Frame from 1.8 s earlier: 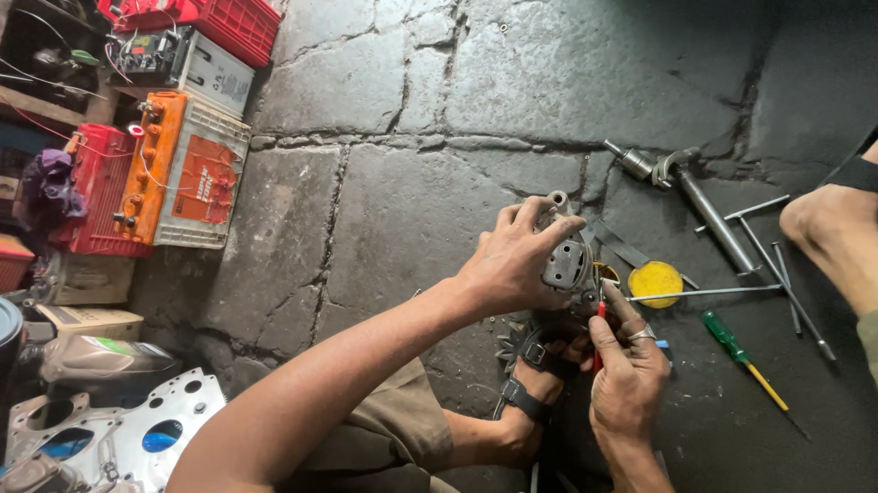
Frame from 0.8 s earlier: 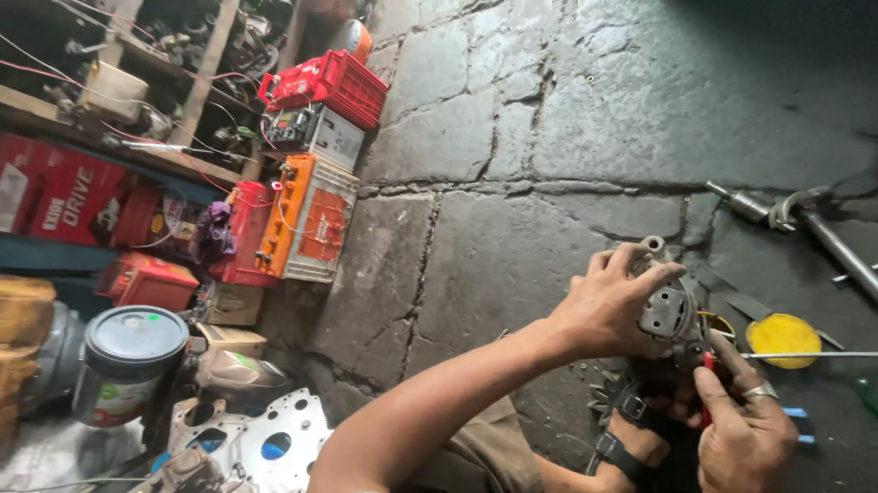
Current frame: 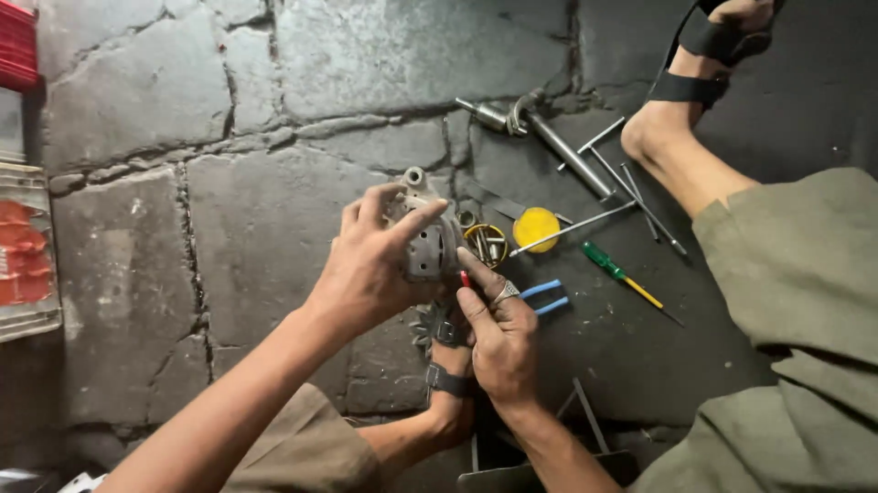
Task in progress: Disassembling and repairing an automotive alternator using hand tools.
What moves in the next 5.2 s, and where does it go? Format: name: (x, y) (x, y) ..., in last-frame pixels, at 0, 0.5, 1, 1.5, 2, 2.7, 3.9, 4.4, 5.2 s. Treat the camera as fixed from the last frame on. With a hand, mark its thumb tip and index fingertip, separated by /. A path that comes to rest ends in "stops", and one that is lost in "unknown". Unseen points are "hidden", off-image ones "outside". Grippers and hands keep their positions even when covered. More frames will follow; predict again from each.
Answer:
red-handled scraper blade: (465, 279) (460, 282) (461, 272) (464, 273) (463, 274) (465, 260) (467, 271) (467, 267) (465, 280)
right hand: (466, 292)/(466, 254) (461, 293)/(453, 258) (463, 285)/(455, 252) (464, 280)/(456, 248) (467, 281)/(457, 248) (463, 273)/(456, 238) (468, 278)/(460, 243) (470, 282)/(462, 247) (468, 288)/(461, 254)

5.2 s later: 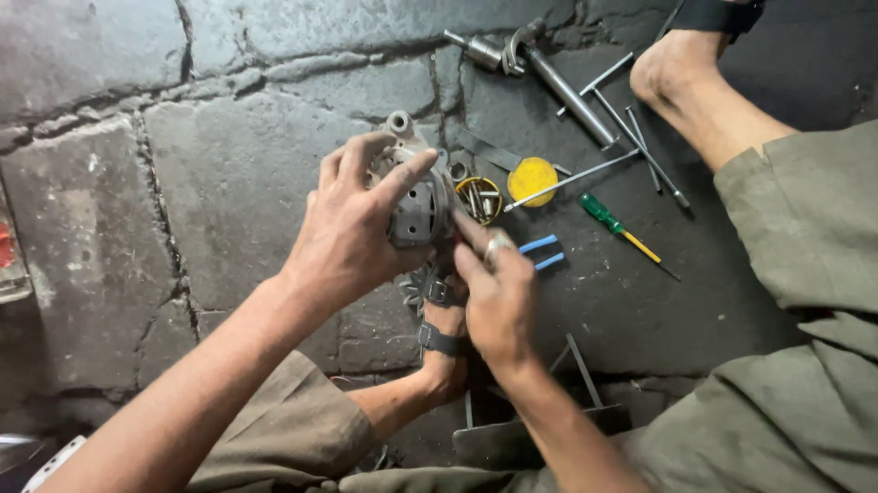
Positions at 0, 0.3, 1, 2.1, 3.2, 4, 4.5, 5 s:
grey metal alternator: (407, 200) (410, 203) (407, 200) (409, 202) (412, 201) (400, 209) (376, 212) (354, 217)
red-handled scraper blade: (457, 241) (457, 252) (447, 248) (446, 251) (464, 252) (488, 255) hidden hidden
left hand: (421, 257)/(434, 151) (424, 257)/(433, 154) (425, 260)/(430, 155) (414, 267)/(430, 151) (410, 268)/(431, 147) (390, 273)/(417, 115) (370, 207)/(367, 150) (333, 206)/(350, 159)
right hand: (460, 250)/(452, 213) (463, 256)/(458, 215) (456, 268)/(449, 229) (452, 273)/(443, 235) (463, 268)/(455, 230) (490, 266)/(475, 225) (474, 275)/(421, 243) (471, 275)/(405, 240)

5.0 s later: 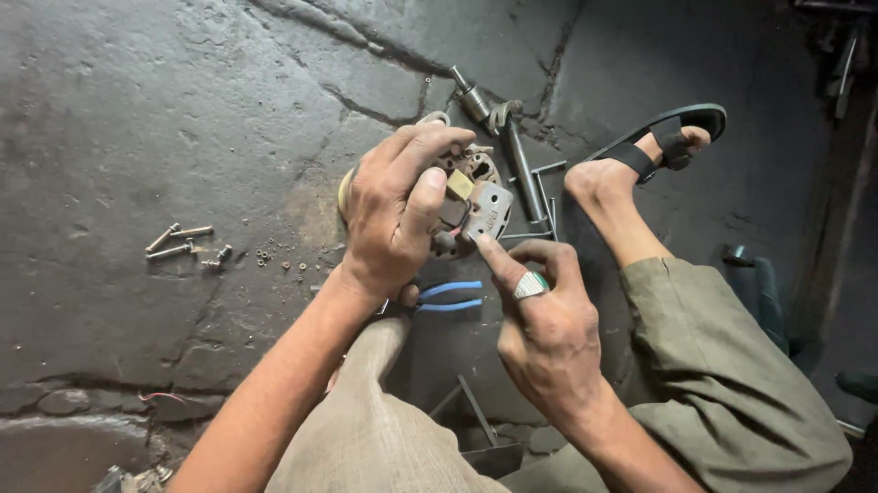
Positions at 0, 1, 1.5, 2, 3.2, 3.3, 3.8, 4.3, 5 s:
left hand: (438, 175)/(459, 136) (442, 180)/(456, 134) (444, 184)/(457, 134) (446, 188)/(458, 136) (446, 189)/(459, 139) (442, 184)/(455, 133) (447, 191)/(457, 140) stops
right hand: (516, 294)/(480, 240) (508, 291)/(480, 238) (511, 286)/(486, 232) (512, 275)/(489, 223) (517, 259)/(499, 208) (512, 263)/(496, 214) (517, 253)/(496, 204) (516, 250)/(498, 202) (531, 254)/(512, 207)

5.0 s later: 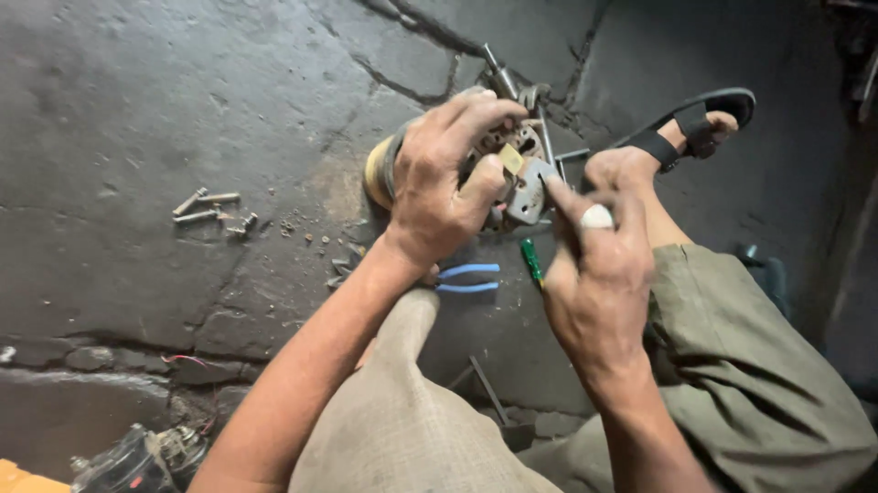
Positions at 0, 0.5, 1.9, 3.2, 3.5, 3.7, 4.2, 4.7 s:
grey metal alternator: (479, 167) (482, 169) (482, 169) (509, 171) (518, 166) (538, 158) (531, 165) (523, 164)
red-handled scraper blade: hidden hidden (563, 240) (535, 235) (527, 229) (527, 237) (531, 225) (534, 218)
left hand: (500, 164)/(514, 115) (498, 162)/(512, 113) (494, 162)/(511, 109) (496, 159)/(511, 113) (505, 153)/(503, 118) (536, 174)/(504, 111) (529, 148)/(501, 113) (508, 141)/(504, 114)
right hand: (572, 234)/(557, 185) (575, 237)/(563, 185) (559, 245)/(563, 207) (539, 237)/(541, 207) (532, 241)/(531, 211) (531, 246)/(529, 216) (532, 239)/(532, 207) (536, 236)/(535, 202)

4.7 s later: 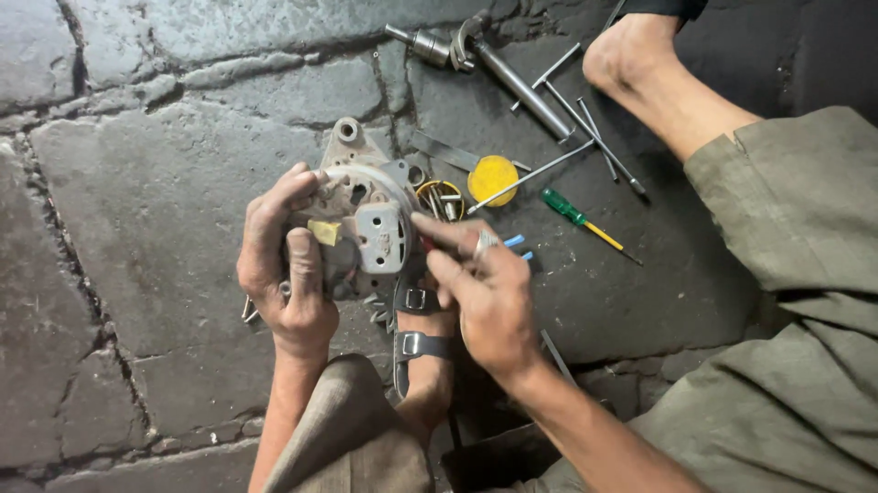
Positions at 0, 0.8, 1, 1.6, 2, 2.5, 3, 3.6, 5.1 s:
red-handled scraper blade: (427, 246) (428, 248) (428, 246) (430, 247) (436, 260) (425, 242) (430, 245) (434, 249) (433, 281)
right hand: (437, 265)/(421, 228) (438, 267)/(422, 230) (437, 261)/(419, 226) (440, 264)/(422, 229) (439, 267)/(421, 233) (436, 260)/(417, 225) (437, 259)/(422, 224) (441, 267)/(426, 234) (435, 285)/(424, 257)

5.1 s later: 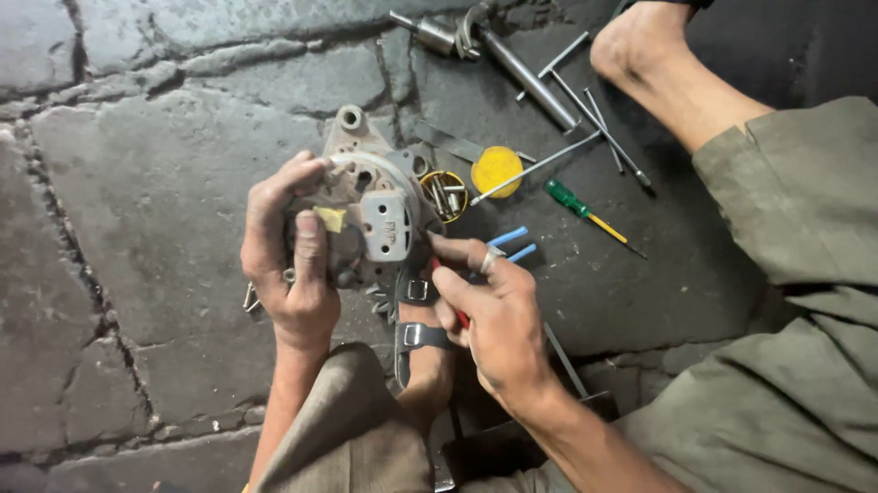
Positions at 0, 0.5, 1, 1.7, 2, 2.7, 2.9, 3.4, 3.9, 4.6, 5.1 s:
red-handled scraper blade: (438, 268) (435, 276) (434, 268) (433, 242) (432, 242) (437, 266) (435, 252) (434, 253) (435, 258) (435, 265) (434, 256)
left hand: (311, 216)/(312, 177) (305, 214)/(310, 179) (310, 215)/(309, 181) (337, 232)/(301, 204) stops
right hand: (440, 273)/(429, 244) (436, 278)/(426, 253) (437, 270)/(425, 242) (438, 251)/(426, 219) (439, 256)/(428, 223) (442, 271)/(430, 244) (441, 268)/(432, 239) (440, 266)/(431, 236) (440, 267)/(431, 238) stops

